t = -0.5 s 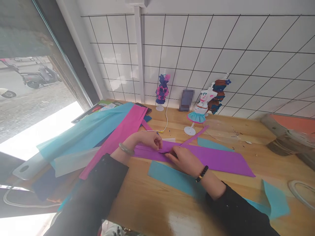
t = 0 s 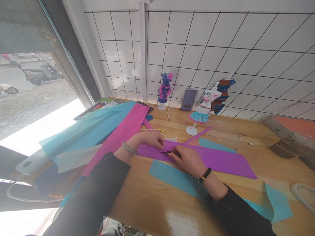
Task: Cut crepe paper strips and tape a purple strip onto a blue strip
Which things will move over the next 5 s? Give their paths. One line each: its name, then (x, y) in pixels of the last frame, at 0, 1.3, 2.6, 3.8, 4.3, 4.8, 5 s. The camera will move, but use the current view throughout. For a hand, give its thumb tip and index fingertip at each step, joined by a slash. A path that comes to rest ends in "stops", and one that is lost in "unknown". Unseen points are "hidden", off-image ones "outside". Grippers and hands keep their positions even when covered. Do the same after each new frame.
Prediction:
black and yellow thread snips: (170, 152) (168, 150) (163, 149) stops
left hand: (163, 149)/(163, 150) (163, 149)/(162, 150) (153, 147)/(154, 147) (152, 147)/(154, 148) (152, 147)/(154, 148) (146, 146)/(147, 146) (147, 147)/(148, 146)
right hand: (170, 154)/(175, 156) (167, 151)/(171, 155) (160, 150)/(165, 154) stops

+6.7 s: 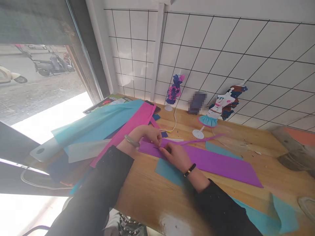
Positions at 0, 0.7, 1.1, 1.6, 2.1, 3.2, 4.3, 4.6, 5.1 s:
black and yellow thread snips: (163, 147) (163, 147) (164, 148) (164, 148) (164, 148) (160, 146) (159, 145) (159, 145) (157, 144)
left hand: (158, 147)/(158, 147) (155, 145)/(155, 145) (155, 145)/(155, 145) (153, 144)/(154, 145) (152, 144)/(153, 144) (153, 143)/(159, 142) stops
right hand: (161, 148)/(165, 152) (162, 149)/(165, 152) (162, 149)/(166, 152) (162, 148)/(166, 151) (163, 149)/(166, 152) (156, 146)/(161, 150) (156, 146)/(161, 150) (156, 146)/(161, 150) (153, 145)/(157, 148)

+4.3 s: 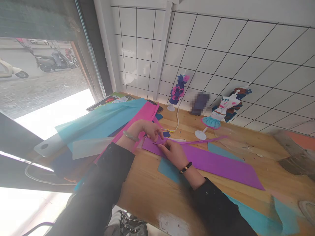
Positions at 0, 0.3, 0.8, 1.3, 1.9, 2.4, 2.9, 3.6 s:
wide purple crepe paper sheet: (203, 160) (203, 160) (203, 160) (203, 161) (203, 160) (203, 160) (202, 160) (196, 157)
black and yellow thread snips: (162, 145) (162, 145) (160, 143) (161, 143) (159, 142) (159, 143) (158, 142) (218, 177)
left hand: (154, 141)/(163, 140) (154, 141)/(163, 141) (154, 141)/(163, 141) (152, 141)/(160, 140) (151, 141)/(160, 140) (151, 140)/(160, 139) (151, 140)/(159, 140) (164, 147)/(161, 145)
right hand: (160, 145)/(164, 150) (159, 145)/(164, 150) (157, 144)/(160, 148) (157, 144)/(160, 148) (154, 143)/(157, 147) (154, 143)/(157, 147) (152, 143)/(156, 147) (218, 180)/(214, 173)

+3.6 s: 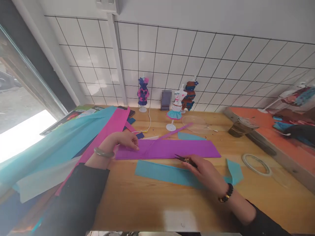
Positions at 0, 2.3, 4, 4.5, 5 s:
wide purple crepe paper sheet: (167, 149) (183, 145) (101, 119) (93, 141) (88, 154)
narrow purple crepe paper strip: (160, 139) (247, 192) hidden hidden hidden
black and yellow thread snips: (187, 161) (243, 166) stops
left hand: (137, 150)/(136, 149) (147, 142)/(154, 140) (91, 90)/(93, 85) unknown
right hand: (186, 163)/(184, 158) (237, 181)/(241, 192) unknown

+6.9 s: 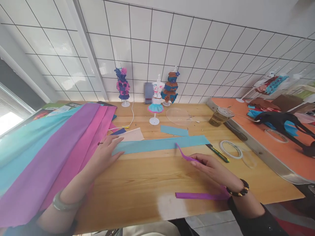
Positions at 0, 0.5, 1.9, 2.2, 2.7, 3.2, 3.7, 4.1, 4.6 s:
narrow purple crepe paper strip: (214, 174) (184, 175) (176, 159) (169, 159) (171, 157) (179, 155) (174, 155) stops
left hand: (124, 151)/(125, 139) (142, 167)/(143, 172) (125, 154)/(125, 157) (123, 152)/(124, 154) (121, 149)/(123, 150) (123, 150)/(123, 153) (124, 154)/(124, 158) stops
right hand: (191, 163)/(189, 166) (156, 162)/(158, 170) (184, 155)/(178, 153) (153, 152)/(151, 156) (170, 158)/(174, 164) (201, 159)/(205, 164) (182, 136)/(179, 135) (178, 142)/(182, 145) (206, 144)/(206, 141)

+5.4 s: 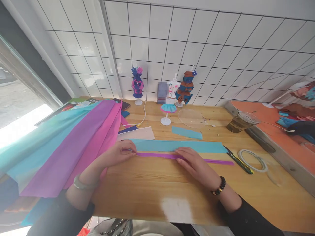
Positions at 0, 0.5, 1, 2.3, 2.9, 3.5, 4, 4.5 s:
narrow purple crepe paper strip: (182, 157) (173, 169) (187, 151) (169, 139) stops
white tape roll: (253, 161) (253, 161) (253, 161) (253, 161) (258, 161) (230, 146) (163, 137) (157, 141)
left hand: (136, 153)/(136, 155) (131, 145)/(135, 145) (129, 139)/(132, 136) (132, 143)/(136, 141) (132, 141)/(135, 136) (139, 146)/(141, 144) (140, 146)/(150, 153) (143, 155)/(153, 165)
right hand: (180, 160)/(174, 153) (167, 164)/(162, 167) (192, 153)/(195, 159) (182, 156)/(177, 151) (260, 173)/(253, 170) (239, 152)/(230, 148) (165, 148)/(167, 142) (158, 154)/(159, 147)

